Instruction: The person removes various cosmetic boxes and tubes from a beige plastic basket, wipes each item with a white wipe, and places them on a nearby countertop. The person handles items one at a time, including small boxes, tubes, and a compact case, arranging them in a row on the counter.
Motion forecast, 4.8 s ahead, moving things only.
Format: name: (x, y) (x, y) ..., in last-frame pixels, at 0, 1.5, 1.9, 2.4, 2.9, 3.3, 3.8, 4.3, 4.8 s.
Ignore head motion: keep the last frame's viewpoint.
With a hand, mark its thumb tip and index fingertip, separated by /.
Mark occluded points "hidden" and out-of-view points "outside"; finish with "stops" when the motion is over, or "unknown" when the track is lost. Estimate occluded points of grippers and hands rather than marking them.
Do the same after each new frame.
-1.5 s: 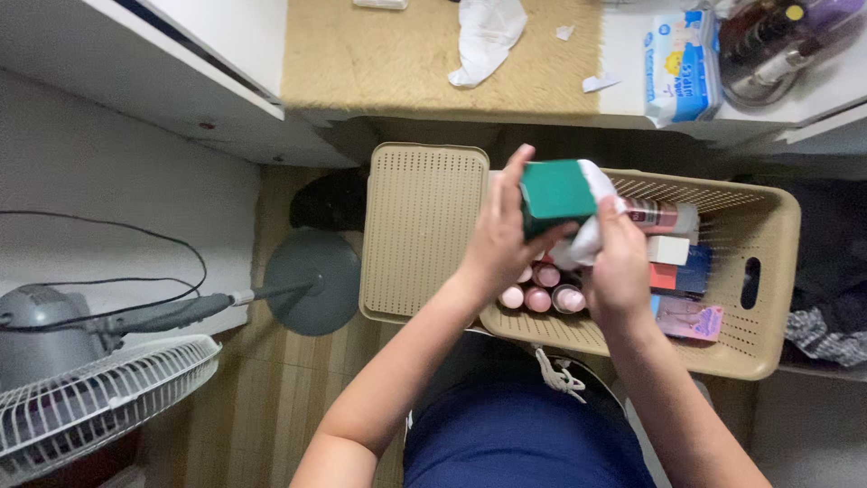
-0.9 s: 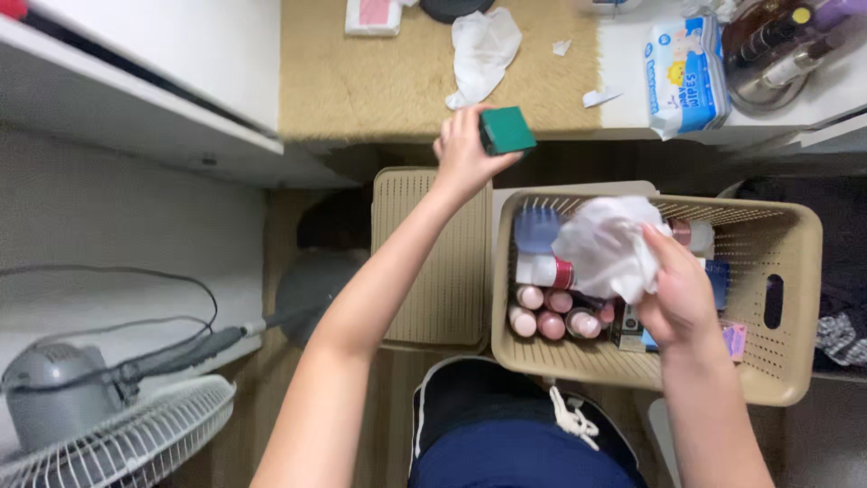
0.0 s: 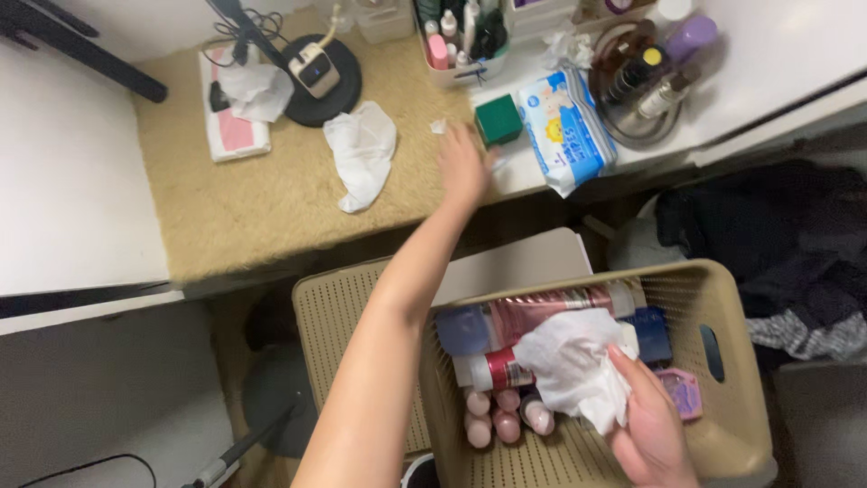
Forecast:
crumpled white wipe: (580, 363) (610, 353) (605, 364) (605, 364) (697, 398) (702, 356) (501, 437) (436, 447) (436, 447)
white wipe: (362, 153) (362, 153) (358, 166) (520, 7) (549, 38) (552, 132) stops
dark red tube: (496, 370) (496, 370) (496, 370) (496, 370) (496, 370) (496, 370) (496, 370) (496, 370) (561, 374)
left hand: (497, 153)/(465, 125) (521, 65)/(521, 37) (390, 147)/(350, 121) (514, 51)/(528, 34) (541, 78)/(554, 67) (612, 301)/(621, 259) (479, 432)/(480, 415) (407, 450)/(373, 433) (537, 419)/(535, 388)
right hand: (620, 352)/(595, 339) (660, 339)/(626, 330) (652, 347)/(622, 335) (649, 347)/(623, 335) (746, 370)/(718, 349) (762, 347)/(744, 326) outside/(593, 459) (610, 428)/(601, 406) (638, 412)/(638, 392)

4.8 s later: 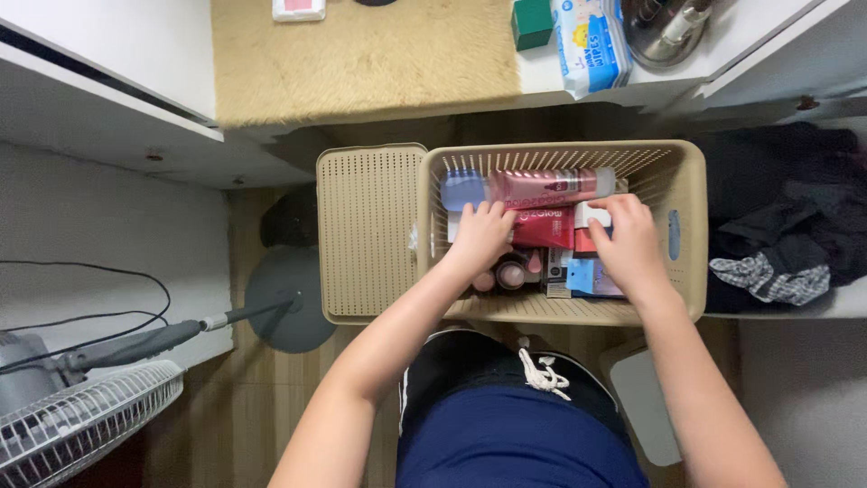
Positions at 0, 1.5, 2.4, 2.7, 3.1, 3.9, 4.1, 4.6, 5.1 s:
dark red tube: (534, 226) (515, 121) (483, 113) (486, 118) (478, 97) (454, 96) (445, 44) outside outside
left hand: (504, 247)/(508, 218) (511, 176)/(481, 109) (502, 171)/(463, 108) (504, 175)/(468, 113) (503, 163)/(461, 101) (486, 128)/(444, 82) (470, 68)/(429, 18) outside outside
right hand: (589, 223)/(594, 209) (521, 125)/(591, 14) unknown

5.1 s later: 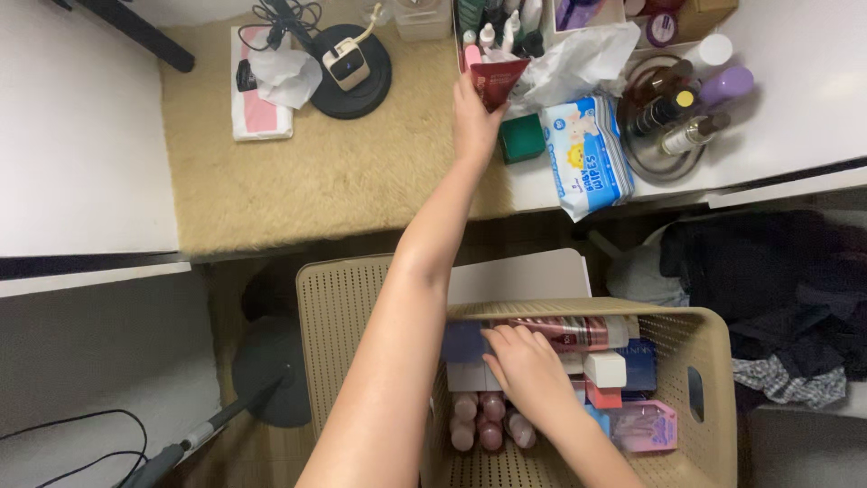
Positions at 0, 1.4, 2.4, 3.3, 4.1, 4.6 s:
dark red tube: (496, 83) (466, 88) stops
pink tube: (562, 332) (562, 332) (569, 357) (460, 236) (473, 127) (479, 139)
left hand: (507, 105)/(474, 70) (523, 423)/(517, 396) outside (413, 202)/(418, 186) (458, 102)/(462, 95) (461, 116)/(462, 99)
right hand: (487, 362)/(488, 336) (617, 387)/(628, 360) (607, 357)/(628, 327) (573, 387)/(577, 339) (592, 380)/(593, 355) (597, 393)/(596, 367)

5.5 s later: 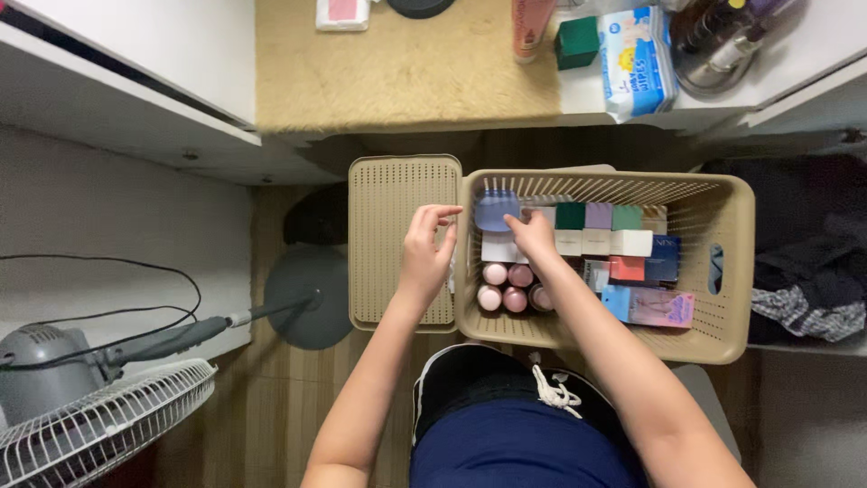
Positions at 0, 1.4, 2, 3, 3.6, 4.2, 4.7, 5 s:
lavender-blue compact case: (496, 210) (554, 240) (564, 247) (534, 250) (539, 240) (534, 258) (533, 256) (547, 211)
left hand: (454, 227)/(458, 210) (540, 263)/(544, 212) (517, 248)/(541, 222) (520, 258)/(528, 207) (468, 235)/(509, 205) (500, 268)/(513, 225) (500, 269)/(510, 226) (518, 225)/(527, 188)
right hand: (503, 210)/(524, 203) (542, 284)/(556, 202) (550, 285)/(566, 215) (524, 277)/(521, 228) (578, 244)/(563, 188) (520, 287)/(515, 226) (511, 288)/(514, 230) (523, 249)/(522, 198)

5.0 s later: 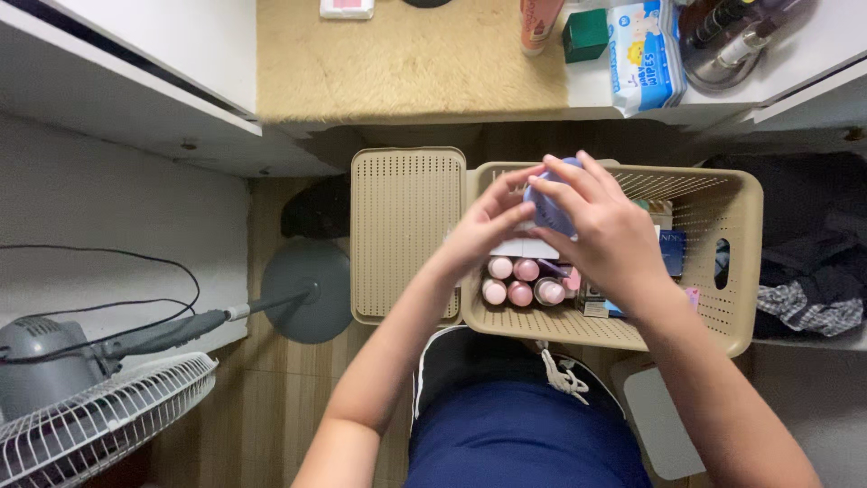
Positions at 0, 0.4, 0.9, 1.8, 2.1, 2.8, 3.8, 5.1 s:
lavender-blue compact case: (553, 198) (493, 64) (489, 31) stops
pink and blue eyelash curler box: (641, 293) (641, 293) (641, 293) (641, 293) (641, 293) (657, 306) (620, 266) (446, 20)
left hand: (529, 210)/(537, 173) (470, 65)/(471, 47) (482, 14)/(471, 1) (458, 69)/(455, 49) (530, 188)/(536, 181) (641, 332)/(653, 298) (624, 301)/(686, 260) outside
right hand: (535, 234)/(536, 181) (541, 154)/(552, 98) (616, 166)/(637, 124) (656, 217)/(659, 200) (663, 261)/(663, 250) (707, 325)/(710, 303) (707, 302)/(691, 265) (573, 146)/(567, 130)

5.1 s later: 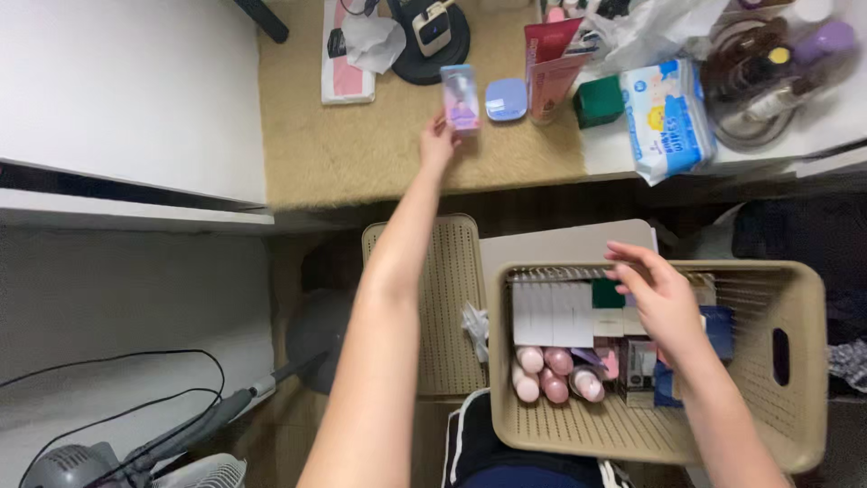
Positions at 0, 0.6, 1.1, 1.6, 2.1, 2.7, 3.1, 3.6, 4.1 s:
gray cosmetic box: (638, 370) (638, 370) (638, 370) (637, 360) (633, 360) (634, 380) (583, 376) (553, 386) (550, 381)
left hand: (460, 101)/(451, 81) (475, 145)/(468, 116) (650, 383)/(656, 367) (655, 398)/(629, 360) (658, 386)/(618, 359) (631, 399)/(610, 371) (590, 408)/(564, 363) (560, 416)/(534, 373) (556, 411)/(525, 366)
right hand: (619, 269)/(608, 248) (706, 316)/(688, 305) (703, 403)/(705, 395) (655, 385)/(652, 365) (651, 377)/(637, 372) (675, 431)/(662, 396) (667, 363)/(667, 318) (637, 318)/(636, 286) (640, 342)/(633, 293)

